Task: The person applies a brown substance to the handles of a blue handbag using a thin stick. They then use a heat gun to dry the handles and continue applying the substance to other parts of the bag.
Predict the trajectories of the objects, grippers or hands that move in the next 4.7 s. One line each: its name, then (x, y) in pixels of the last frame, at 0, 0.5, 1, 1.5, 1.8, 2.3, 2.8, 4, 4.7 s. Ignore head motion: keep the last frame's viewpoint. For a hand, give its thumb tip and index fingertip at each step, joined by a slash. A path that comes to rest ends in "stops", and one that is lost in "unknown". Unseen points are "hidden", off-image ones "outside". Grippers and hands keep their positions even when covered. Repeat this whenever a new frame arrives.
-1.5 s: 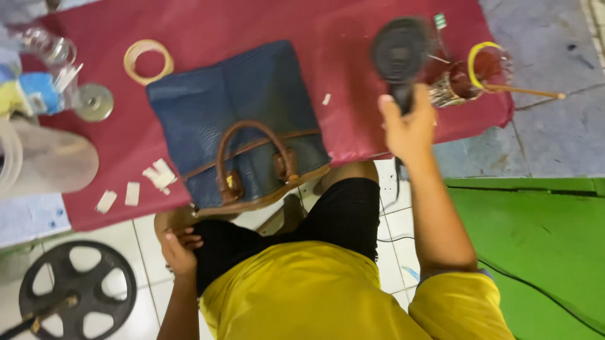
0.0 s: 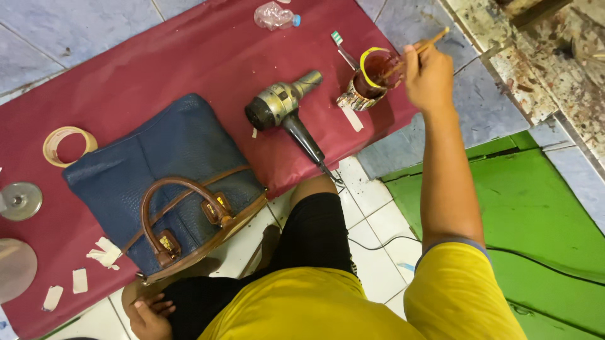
thin wooden brush stick: (414, 53) (414, 103) (406, 108) (406, 106) (397, 104) (401, 105) (444, 141) (304, 253) (265, 255)
right hand: (405, 53)/(402, 72) (411, 104)/(403, 110) (403, 112)/(394, 117) (405, 114)/(400, 113) (395, 114)/(392, 113) (400, 113)/(397, 113) (455, 141)/(452, 139) (359, 255)/(357, 242) (321, 264)/(324, 269)

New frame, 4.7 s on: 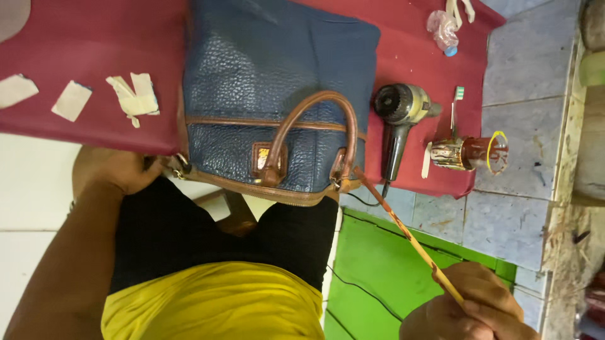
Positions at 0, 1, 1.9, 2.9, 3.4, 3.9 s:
thin wooden brush stick: (427, 260) (431, 264) (428, 256) (429, 219) (413, 225) (418, 246)
left hand: (165, 160)/(150, 135) (163, 160)/(142, 134) (161, 158)/(141, 136) (142, 153)/(141, 154) (137, 146)/(139, 146) (145, 146)/(153, 144)
right hand: (485, 307)/(473, 310) (510, 317)/(476, 321) (511, 334)/(520, 317) (449, 225)/(434, 222) (443, 229)/(437, 236) (466, 276)/(446, 264)

